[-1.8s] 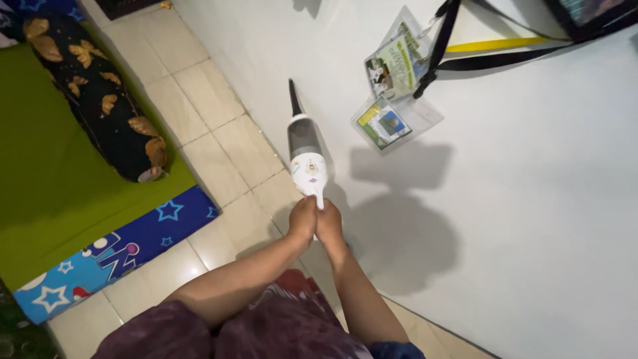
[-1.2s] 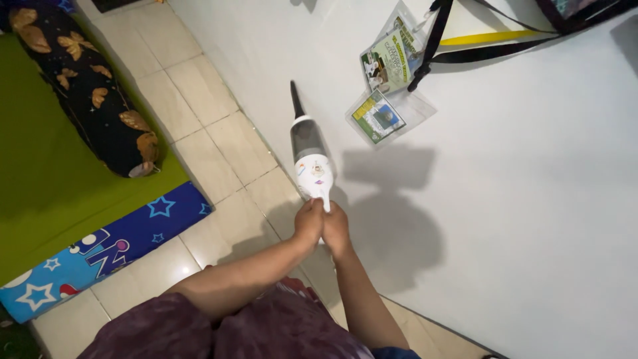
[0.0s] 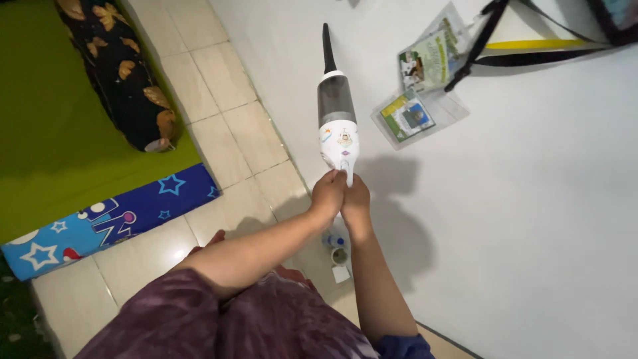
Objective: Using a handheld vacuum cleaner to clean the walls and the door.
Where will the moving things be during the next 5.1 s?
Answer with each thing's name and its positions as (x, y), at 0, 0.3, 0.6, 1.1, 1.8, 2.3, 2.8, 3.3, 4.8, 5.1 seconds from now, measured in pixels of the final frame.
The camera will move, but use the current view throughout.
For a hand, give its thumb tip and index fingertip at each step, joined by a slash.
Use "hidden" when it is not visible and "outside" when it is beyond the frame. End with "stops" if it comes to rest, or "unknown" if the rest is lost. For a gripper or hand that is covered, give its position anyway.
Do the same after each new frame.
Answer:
white handheld vacuum cleaner: (338, 124) (329, 141) (333, 130) (333, 124) (310, 104) (305, 132) (313, 153) (337, 170) (359, 156) (361, 150)
left hand: (343, 174)/(350, 180) (333, 177)/(340, 185) (337, 168)/(344, 177) (336, 160)/(343, 167) (317, 144)/(326, 148) (313, 164)/(323, 169) (323, 196)/(333, 196) (345, 214)/(353, 217) (368, 196)/(376, 197) (373, 197)/(380, 197)
right hand: (342, 178)/(341, 180) (331, 183)/(335, 185) (337, 172)/(340, 177) (337, 164)/(336, 170) (317, 148)/(320, 154) (312, 167)/(313, 173) (325, 198)/(328, 199) (345, 219)/(344, 220) (368, 201)/(364, 204) (373, 199)/(369, 200)

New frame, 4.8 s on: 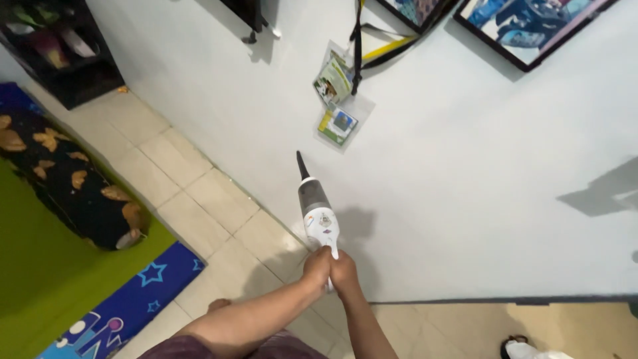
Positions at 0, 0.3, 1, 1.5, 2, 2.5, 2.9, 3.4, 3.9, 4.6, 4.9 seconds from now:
white handheld vacuum cleaner: (318, 211) (318, 205) (329, 228) (349, 231) (367, 224) (349, 240) (333, 226) (287, 254) (177, 290) outside outside
left hand: (328, 248)/(336, 249) (331, 246)/(338, 247) (344, 267)/(351, 268) (364, 270)/(369, 273) (378, 270)/(384, 273) (359, 278)/(366, 280) (343, 269)/(350, 271) (304, 284)/(312, 285) (205, 308)/(219, 307) outside outside
right hand: (328, 252)/(325, 256) (331, 248)/(329, 250) (344, 272)/(343, 276) (365, 273)/(366, 276) (376, 271)/(372, 274) (358, 280)/(355, 284) (343, 273)/(340, 274) (305, 287)/(304, 291) (201, 314)/(211, 320) outside outside

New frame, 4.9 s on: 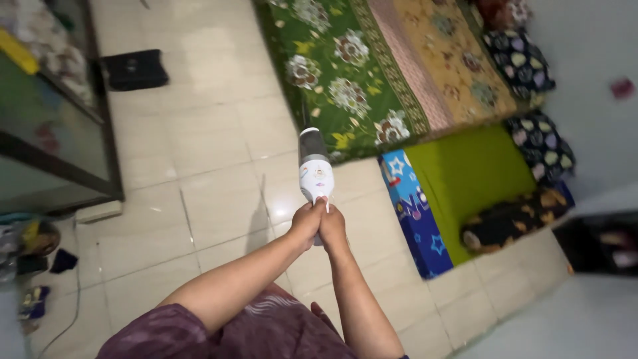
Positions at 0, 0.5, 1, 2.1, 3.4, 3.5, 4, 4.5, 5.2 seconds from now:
white handheld vacuum cleaner: (315, 165) (259, 152) (182, 122) (131, 104) (126, 86) (128, 85) (137, 84) (120, 72) (131, 108)
left hand: (322, 199)/(329, 207) (272, 182)/(281, 190) (195, 152)/(209, 161) (148, 138)/(164, 147) (144, 116)/(164, 121) (149, 113)/(165, 120) (161, 114)/(177, 121) (145, 110)/(160, 117) (154, 138)/(168, 143)
right hand: (321, 201)/(315, 212) (276, 186)/(274, 196) (203, 154)/(207, 169) (153, 137)/(157, 152) (154, 116)/(161, 130) (156, 113)/(161, 128) (162, 107)/(169, 125) (148, 103)/(151, 120) (156, 131)/(162, 147)

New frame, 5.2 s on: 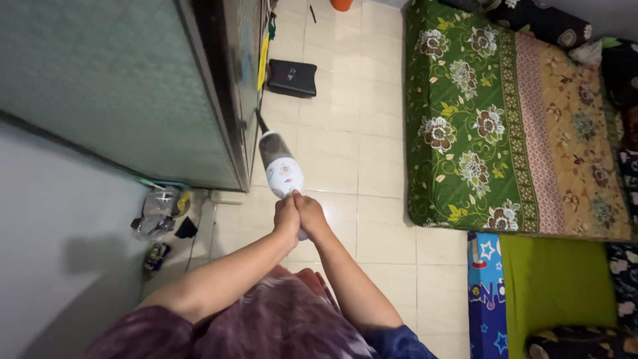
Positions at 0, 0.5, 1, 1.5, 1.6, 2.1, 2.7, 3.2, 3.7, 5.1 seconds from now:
white handheld vacuum cleaner: (281, 162) (292, 149) (269, 183) (249, 193) (235, 207) (131, 233) (50, 281) outside (20, 265) (32, 271)
left hand: (289, 193)/(295, 198) (299, 199)/(302, 201) (282, 224)/(286, 229) (269, 235)/(277, 235) (259, 240)/(268, 239) (182, 269)/(194, 261) (107, 299)/(124, 290) (82, 284)/(103, 267) (91, 293)/(111, 281) (98, 292)/(115, 275)
right hand: (298, 191)/(293, 203) (307, 198)/(298, 206) (289, 223)/(282, 233) (277, 232)/(274, 242) (268, 236)/(266, 247) (191, 263)/(192, 268) (112, 299)/(115, 308) (99, 273)/(103, 281) (92, 296)/(98, 301) (100, 285)/(113, 294)

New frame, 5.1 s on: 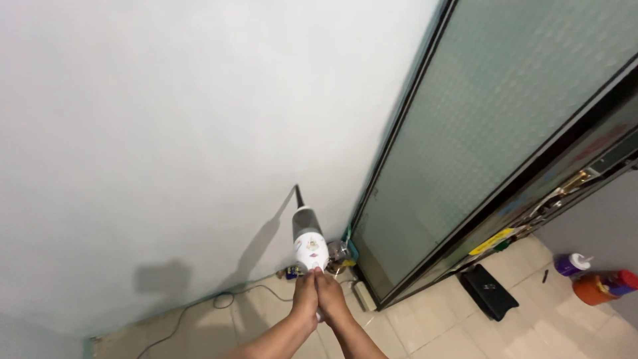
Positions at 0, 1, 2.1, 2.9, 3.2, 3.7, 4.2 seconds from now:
white handheld vacuum cleaner: (309, 236) (245, 237) (122, 264) (80, 256) (41, 235) (33, 240) outside
left hand: (311, 271)/(320, 273) (256, 270)/(265, 272) (151, 293)/(170, 288) (113, 268)/(133, 257) (88, 257)/(107, 244) (75, 252)/(97, 242) (27, 233)/(46, 222)
right hand: (319, 269)/(311, 280) (262, 269)/(258, 278) (148, 291)/(161, 299) (111, 264)/(130, 273) (85, 249)/(105, 256) (87, 245)/(106, 255) (29, 221)/(53, 233)

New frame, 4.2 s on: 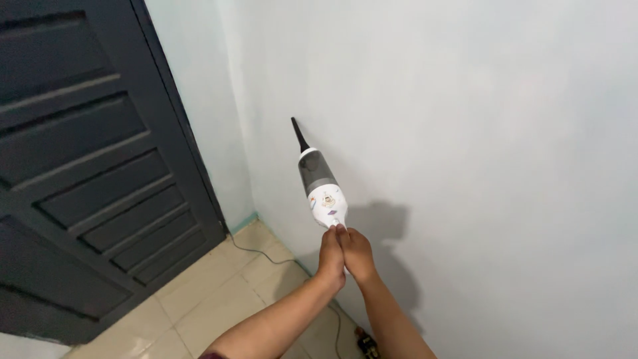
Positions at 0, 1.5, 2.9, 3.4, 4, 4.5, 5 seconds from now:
white handheld vacuum cleaner: (323, 188) (294, 178) (284, 184) (276, 172) (261, 194) (265, 199) (288, 169)
left hand: (330, 230)/(342, 230) (305, 209)/(315, 208) (292, 213)/(303, 214) (276, 214)/(283, 216) (259, 223)/(262, 229) (261, 219)/(264, 226) (279, 206)/(285, 210)
right hand: (340, 228)/(339, 243) (310, 207)/(313, 220) (299, 210)/(297, 223) (285, 210)/(274, 221) (267, 218)/(252, 227) (268, 215)/(256, 226) (290, 204)/(277, 211)

